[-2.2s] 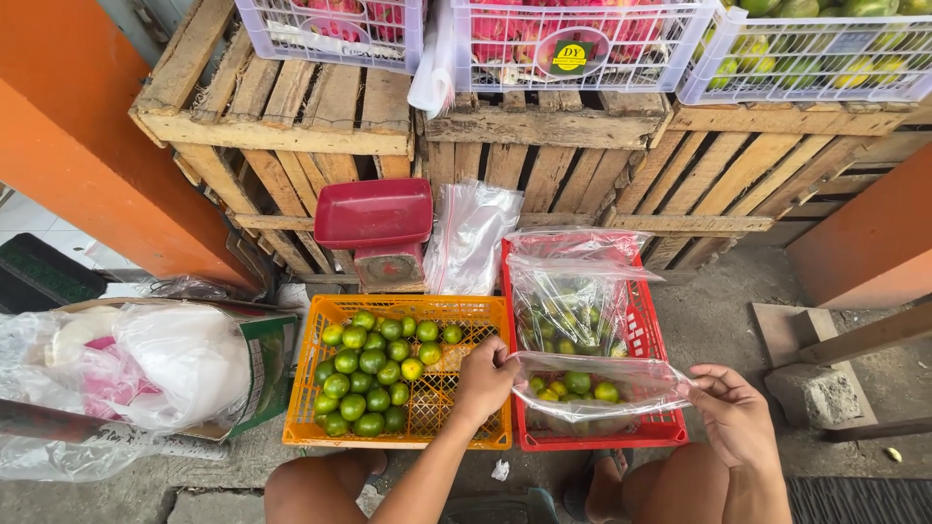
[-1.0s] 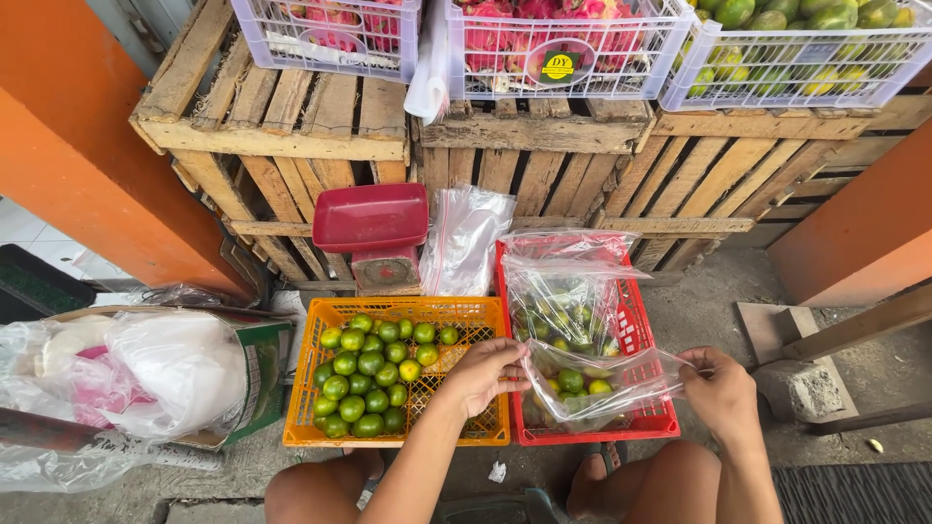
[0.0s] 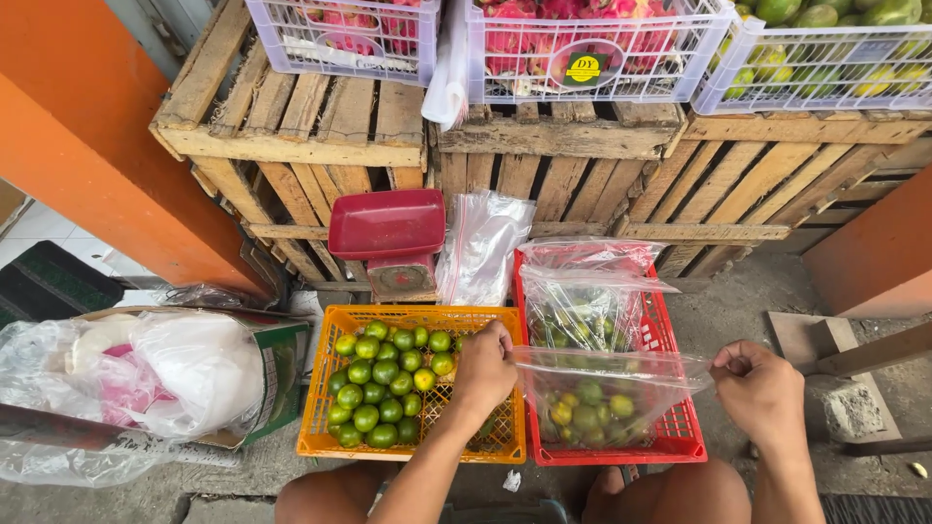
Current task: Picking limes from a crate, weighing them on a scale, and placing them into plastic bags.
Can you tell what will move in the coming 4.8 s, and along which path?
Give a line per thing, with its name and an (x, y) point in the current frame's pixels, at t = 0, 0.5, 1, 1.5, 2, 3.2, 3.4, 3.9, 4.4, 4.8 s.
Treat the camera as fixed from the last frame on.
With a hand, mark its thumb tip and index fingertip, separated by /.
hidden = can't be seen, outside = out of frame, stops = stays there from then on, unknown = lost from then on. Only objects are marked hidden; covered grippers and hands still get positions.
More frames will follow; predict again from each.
clear zip bag of limes: (597, 399) (603, 410) (603, 410) (603, 406) (603, 414) (603, 411) (596, 406) (595, 395) (607, 381) (613, 381)
left hand: (501, 359)/(514, 354) (532, 365)/(540, 363) (518, 370)/(526, 367) (521, 377)/(530, 374) (526, 390)/(534, 389) (522, 397)/(530, 396) (522, 388)/(530, 385) (539, 398)/(527, 354) (546, 355)/(551, 357) (549, 352)/(563, 356)
right hand: (721, 372)/(717, 372) (706, 386)/(694, 389) (729, 396)/(718, 388) (720, 391)/(717, 390) (706, 416)/(701, 409) (735, 422)/(719, 396) (741, 395)/(730, 379) (648, 414)/(671, 383) (679, 387)/(684, 400) (701, 380)/(701, 368)

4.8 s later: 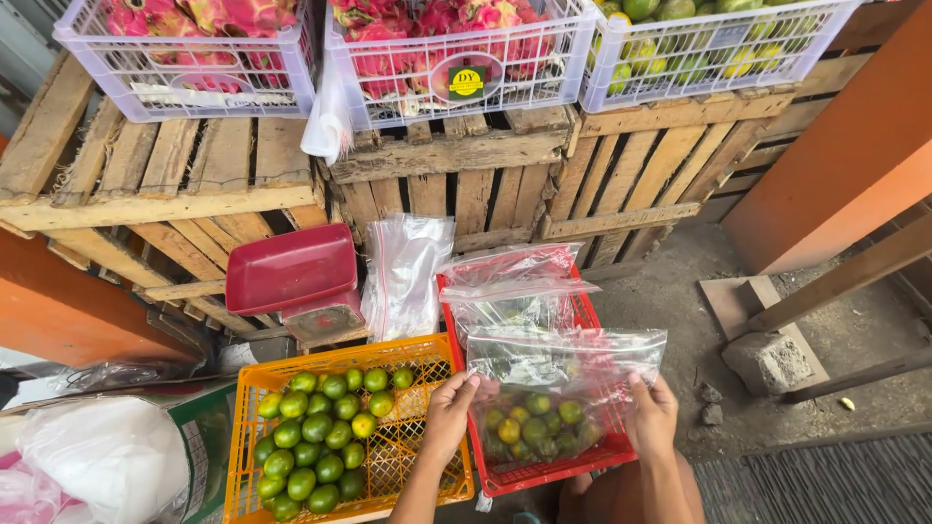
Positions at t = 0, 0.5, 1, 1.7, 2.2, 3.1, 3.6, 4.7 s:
clear zip bag of limes: (548, 396) (542, 393) (542, 387) (529, 348) (526, 355) (526, 356) (525, 352) (511, 350)
left hand: (477, 380)/(493, 381) (466, 368)/(483, 368) (491, 375)/(504, 384) (537, 388)/(541, 383) (530, 419)/(532, 366) (498, 402)/(520, 359) (510, 426)/(520, 386) (472, 426)/(470, 403)
right hand: (633, 377)/(632, 364) (615, 377)/(623, 356) (586, 370)/(588, 370) (563, 300)/(566, 306) (550, 409)/(542, 368) (559, 416)/(530, 360) (559, 419)/(530, 363) (536, 344)/(563, 313)

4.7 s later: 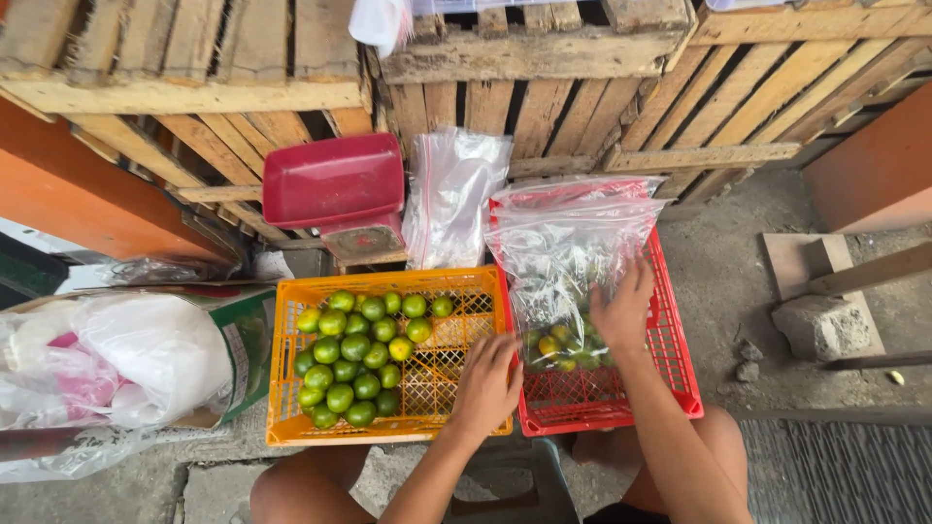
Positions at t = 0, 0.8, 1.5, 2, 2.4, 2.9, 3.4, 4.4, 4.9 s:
clear zip bag of limes: (565, 288) (584, 289) (583, 245) (590, 254) (583, 256) (587, 259) (567, 260) stops
left hand: (522, 364)/(521, 341) (537, 291)/(543, 293) (548, 236)/(555, 223) (558, 284)/(571, 236) (569, 277)/(590, 236) (575, 298)/(578, 267) (520, 338)/(528, 324) (371, 397)/(366, 382) (368, 401)/(363, 388)
right hand: (595, 284)/(631, 254) (652, 276)/(642, 271) (639, 228)/(635, 230) (626, 223)/(623, 220) (600, 248)/(597, 249) (631, 257)/(711, 212) (555, 301)/(559, 259) (467, 401)/(475, 368) (411, 313)/(407, 298)

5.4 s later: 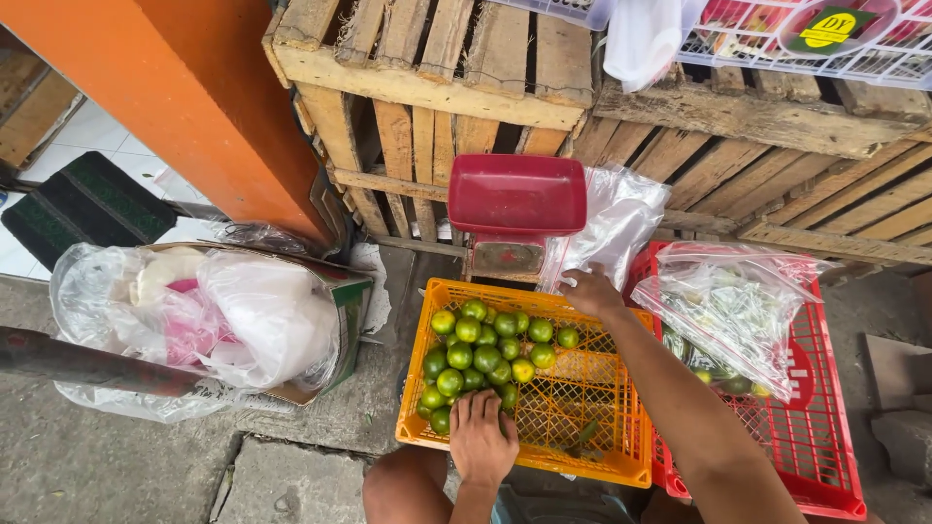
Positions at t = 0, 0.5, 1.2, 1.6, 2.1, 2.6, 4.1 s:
empty clear zip bag: hidden hidden (615, 234) (610, 234) (608, 227) (642, 199) (713, 408)
left hand: (504, 414)/(498, 402) (503, 415)/(498, 400) (502, 416)/(495, 398) (502, 416)/(495, 398) (503, 416)/(494, 398) (504, 413)/(496, 396) (697, 467)/(683, 431)
right hand: (558, 282)/(563, 274) (547, 293)/(557, 268) (578, 288)/(583, 265) (566, 273)/(577, 277) (622, 241)/(612, 239) (702, 201)/(691, 197) (799, 507)/(788, 493)

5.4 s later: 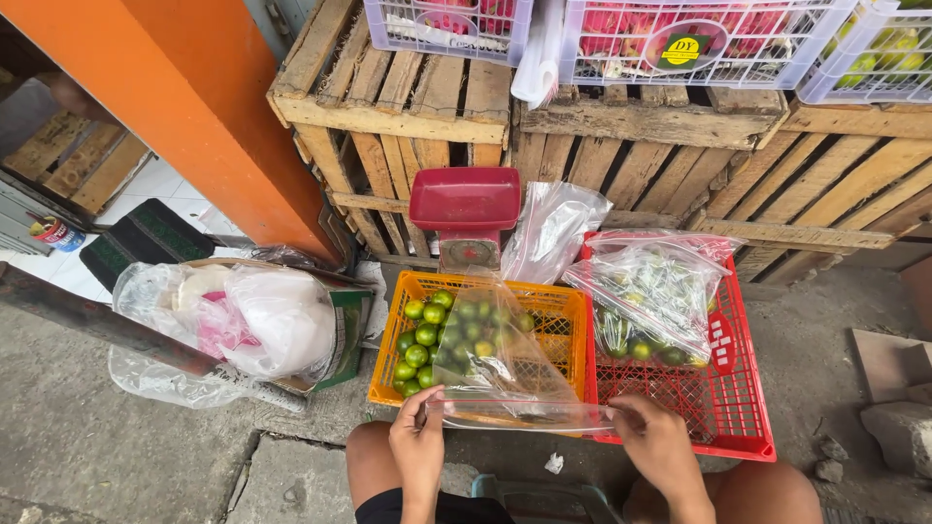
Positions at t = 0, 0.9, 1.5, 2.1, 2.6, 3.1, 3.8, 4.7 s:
empty clear zip bag: (507, 371) (520, 370) (542, 392) (543, 421) (556, 413) (547, 419) (548, 403) (551, 401)
left hand: (438, 395)/(442, 388) (449, 418)/(445, 404) (483, 412)/(476, 428) (468, 427)/(468, 429) (480, 418)/(483, 414) (464, 404)/(464, 429) (468, 418)/(459, 404) (470, 416)/(460, 407)
right hand: (614, 417)/(609, 406) (627, 399)/(628, 386) (642, 400)/(643, 400) (633, 436)/(636, 452) (663, 404)/(655, 404) (650, 412)/(636, 409) (628, 419)/(624, 385) (646, 408)/(652, 393)

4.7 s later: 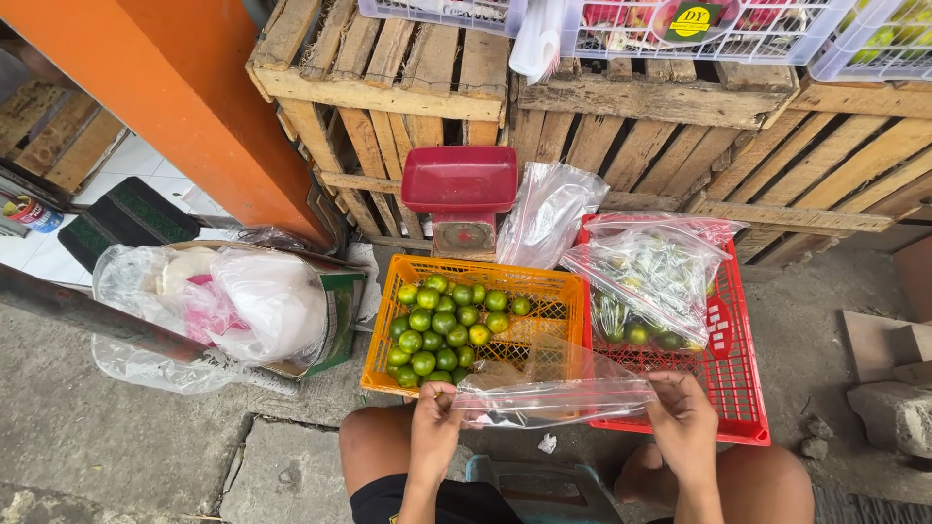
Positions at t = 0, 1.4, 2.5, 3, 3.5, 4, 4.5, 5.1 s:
empty clear zip bag: (548, 387) (542, 384) (532, 381) (527, 387) (527, 404) (526, 405) (543, 409) (552, 395)
left hand: (465, 402)/(455, 394) (464, 395)/(461, 391) (449, 397)/(446, 392) (452, 401)/(448, 386) (459, 403)/(461, 398) (444, 398)/(443, 384) (467, 405)/(468, 399) (478, 406)/(457, 412)
right hand: (644, 394)/(650, 379) (639, 381)/(634, 371) (627, 399)/(625, 377) (620, 394)/(620, 374) (624, 402)/(615, 393) (619, 398)/(609, 389) (636, 399)/(625, 395) (656, 401)/(647, 386)

